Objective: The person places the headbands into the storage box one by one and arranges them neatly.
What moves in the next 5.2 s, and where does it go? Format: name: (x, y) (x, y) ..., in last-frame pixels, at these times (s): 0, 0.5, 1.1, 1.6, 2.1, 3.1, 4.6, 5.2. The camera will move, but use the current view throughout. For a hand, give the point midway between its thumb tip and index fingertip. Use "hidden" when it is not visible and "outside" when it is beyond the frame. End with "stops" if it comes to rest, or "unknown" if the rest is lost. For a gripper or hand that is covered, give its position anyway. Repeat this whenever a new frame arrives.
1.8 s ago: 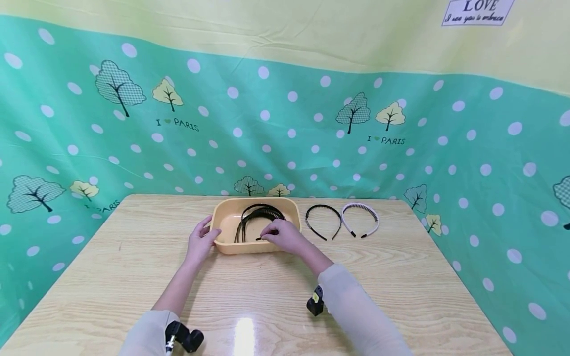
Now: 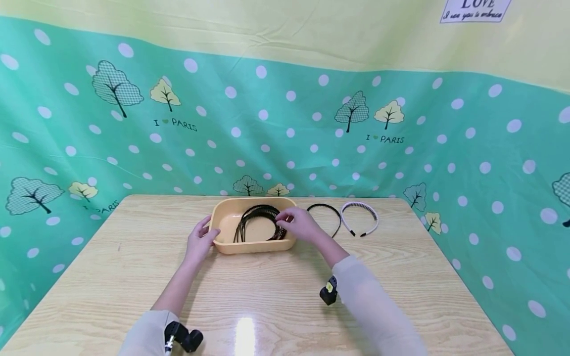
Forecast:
right hand: (273, 223) (291, 216) (314, 216) (331, 219) (342, 222) (362, 230) (362, 236) (363, 239)

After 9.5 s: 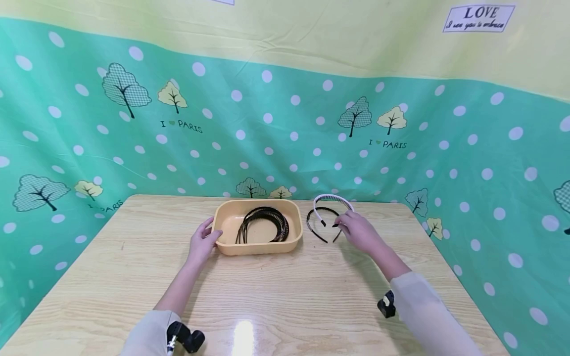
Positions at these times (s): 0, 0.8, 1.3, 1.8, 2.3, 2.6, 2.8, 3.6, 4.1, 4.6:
white headband with black teeth: (332, 197) (324, 195) (319, 194) (312, 194) (307, 194) (305, 194) (302, 194) (294, 195) (291, 196) (283, 196)
right hand: (335, 227) (327, 225) (321, 224) (315, 224) (310, 225) (307, 225) (305, 225) (297, 226) (293, 227) (286, 227)

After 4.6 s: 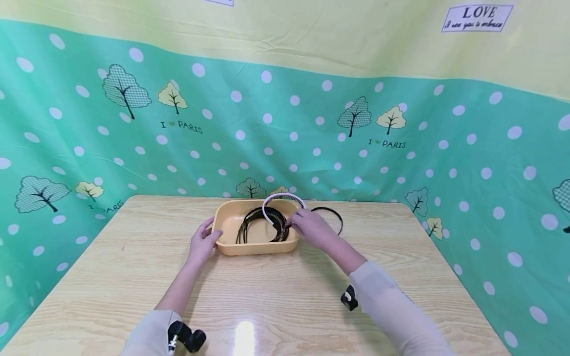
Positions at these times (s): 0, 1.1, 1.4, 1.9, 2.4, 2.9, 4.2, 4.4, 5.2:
white headband with black teeth: (283, 196) (272, 200) (271, 200) (268, 201) (265, 205) stops
right hand: (286, 227) (274, 230) (272, 231) (266, 232) (261, 236) (260, 238) (286, 224) (296, 222) (337, 225)

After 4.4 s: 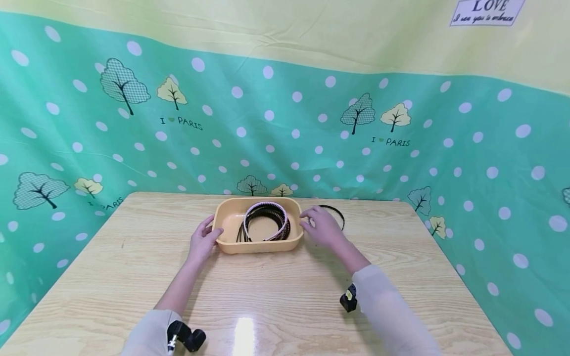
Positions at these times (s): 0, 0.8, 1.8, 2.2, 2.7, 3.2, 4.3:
right hand: (297, 221) (339, 224) (340, 234) (337, 236) (334, 238) (336, 236) (339, 231)

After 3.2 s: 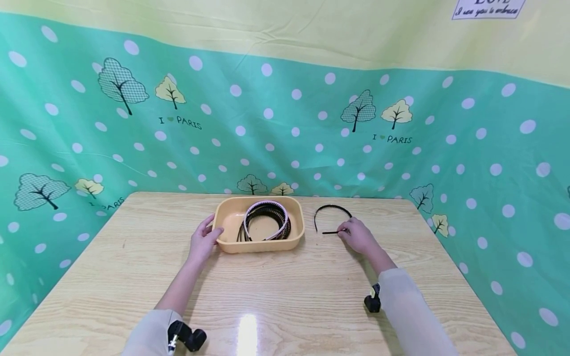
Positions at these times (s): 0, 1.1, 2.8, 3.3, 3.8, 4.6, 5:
thin black headband: (333, 206) (335, 202) (334, 199) (330, 196) (327, 194) (322, 191) (318, 189)
right hand: (336, 234) (339, 230) (338, 227) (335, 224) (331, 222) (326, 219) (322, 218)

